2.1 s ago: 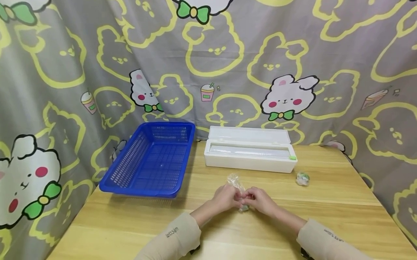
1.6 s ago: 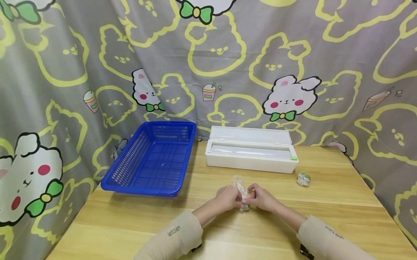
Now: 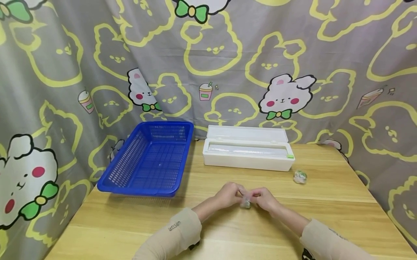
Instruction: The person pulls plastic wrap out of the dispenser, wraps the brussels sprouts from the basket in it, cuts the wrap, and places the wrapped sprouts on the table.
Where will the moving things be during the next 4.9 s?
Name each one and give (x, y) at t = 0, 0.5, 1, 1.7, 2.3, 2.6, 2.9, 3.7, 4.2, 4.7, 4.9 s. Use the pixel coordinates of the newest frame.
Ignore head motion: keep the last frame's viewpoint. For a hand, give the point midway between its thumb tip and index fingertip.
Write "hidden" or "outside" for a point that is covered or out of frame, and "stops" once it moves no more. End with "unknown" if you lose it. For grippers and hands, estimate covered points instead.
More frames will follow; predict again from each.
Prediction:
brussels sprout in plastic wrap: (246, 202) (246, 203) (244, 205) (244, 204) (244, 202) (244, 202) (245, 202) (251, 191) (247, 198) stops
left hand: (247, 200) (244, 191) (251, 199) (250, 203) (250, 202) (247, 199) (247, 198) (245, 198) (245, 194) (247, 197) (247, 198)
right hand: (249, 202) (248, 202) (245, 203) (245, 204) (244, 204) (246, 200) (247, 201) (252, 193) (247, 202) (249, 207) (249, 203)

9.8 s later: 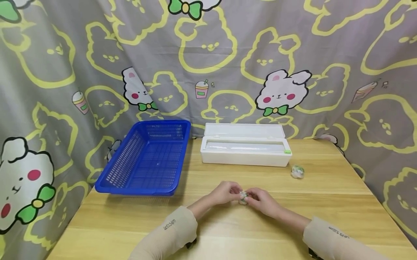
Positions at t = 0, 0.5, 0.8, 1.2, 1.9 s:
brussels sprout in plastic wrap: (243, 197) (243, 200) (243, 198) (243, 198) (287, 195)
left hand: (244, 197) (243, 200) (239, 192) (233, 191) (223, 194)
right hand: (244, 198) (244, 199) (243, 199) (241, 202) (286, 196)

